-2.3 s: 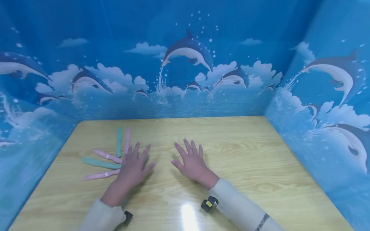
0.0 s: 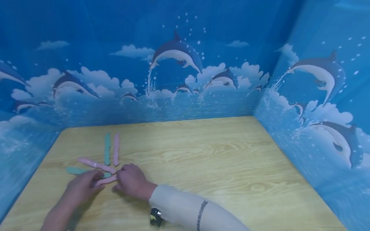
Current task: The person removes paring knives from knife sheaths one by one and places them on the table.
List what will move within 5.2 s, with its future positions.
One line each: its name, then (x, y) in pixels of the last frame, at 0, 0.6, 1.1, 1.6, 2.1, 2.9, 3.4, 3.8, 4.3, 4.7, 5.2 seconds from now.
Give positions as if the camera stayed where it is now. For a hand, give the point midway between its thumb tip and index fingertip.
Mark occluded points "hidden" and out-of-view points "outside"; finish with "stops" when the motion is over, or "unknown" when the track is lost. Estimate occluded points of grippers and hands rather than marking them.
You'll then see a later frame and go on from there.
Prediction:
pink paring knife with white blade: (109, 180) (107, 184) (109, 186) (122, 179) (142, 171) (163, 165) (172, 165) (173, 166) (171, 169) (169, 166) (168, 166)
pink knife sheath: (99, 183) (98, 186) (101, 186) (112, 179) (132, 171) (147, 168) (151, 168) (151, 168) (153, 168) stops
left hand: (103, 182) (101, 186) (103, 186) (115, 178) (134, 170) (151, 168) (149, 169) (149, 168) (151, 167) stops
right hand: (116, 186) (115, 186) (118, 184) (128, 178) (145, 168) (169, 162) (177, 162) (177, 163) (171, 164) stops

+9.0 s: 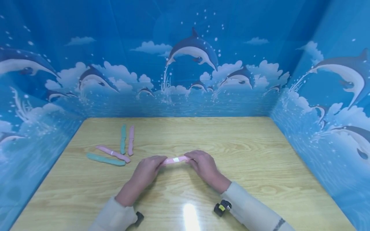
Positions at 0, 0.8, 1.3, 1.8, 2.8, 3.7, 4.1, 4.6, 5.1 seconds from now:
pink paring knife with white blade: (183, 158) (183, 159) (184, 159) (185, 160) (187, 160) (188, 161) stops
right hand: (185, 159) (185, 160) (186, 159) (187, 160) (190, 160) (192, 161) stops

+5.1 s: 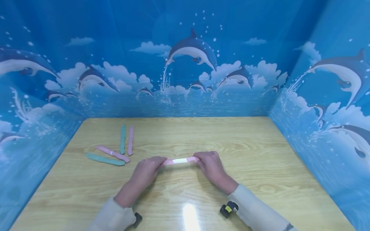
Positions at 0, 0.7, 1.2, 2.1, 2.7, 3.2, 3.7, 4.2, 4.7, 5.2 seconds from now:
pink paring knife with white blade: (190, 160) (194, 159) (194, 159) (194, 158) (194, 156) (196, 154) (198, 153) (199, 153) (198, 153) (203, 150)
pink knife sheath: (167, 162) (164, 162) (163, 161) (162, 162) (164, 163) (165, 164) (165, 164) (164, 164) (168, 161) (185, 157)
left hand: (164, 162) (160, 162) (160, 163) (161, 162) (166, 162) (166, 163) (166, 163) (166, 163) (168, 160) (184, 156)
right hand: (193, 160) (199, 160) (198, 162) (197, 163) (198, 163) (197, 162) (198, 161) (197, 162) (198, 160) (202, 157)

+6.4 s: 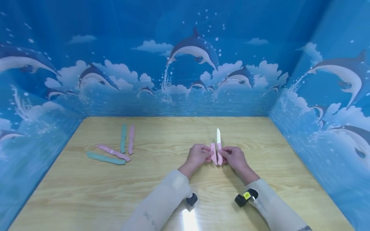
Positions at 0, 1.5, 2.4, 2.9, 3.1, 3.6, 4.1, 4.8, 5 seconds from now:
left hand: (212, 153) (216, 156) (215, 151) (215, 153) (215, 153) (209, 146) (204, 148) (178, 157) (168, 157)
right hand: (219, 151) (223, 153) (224, 151) (223, 153) (223, 153) (217, 151) (208, 151) (195, 157) (188, 157)

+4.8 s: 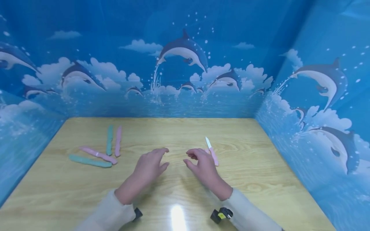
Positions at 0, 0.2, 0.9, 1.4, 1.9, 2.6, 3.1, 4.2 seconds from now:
green sheathed paring knife: (90, 162) (90, 162) (90, 162) (90, 162) (90, 162) (90, 162) (100, 164) (94, 164)
left hand: (167, 159) (158, 158) (125, 155) (113, 159) (100, 164) (89, 166) (93, 166) (94, 166)
right hand: (184, 158) (178, 158) (157, 161) (148, 156) (130, 160) (115, 168) (113, 170) (108, 173)

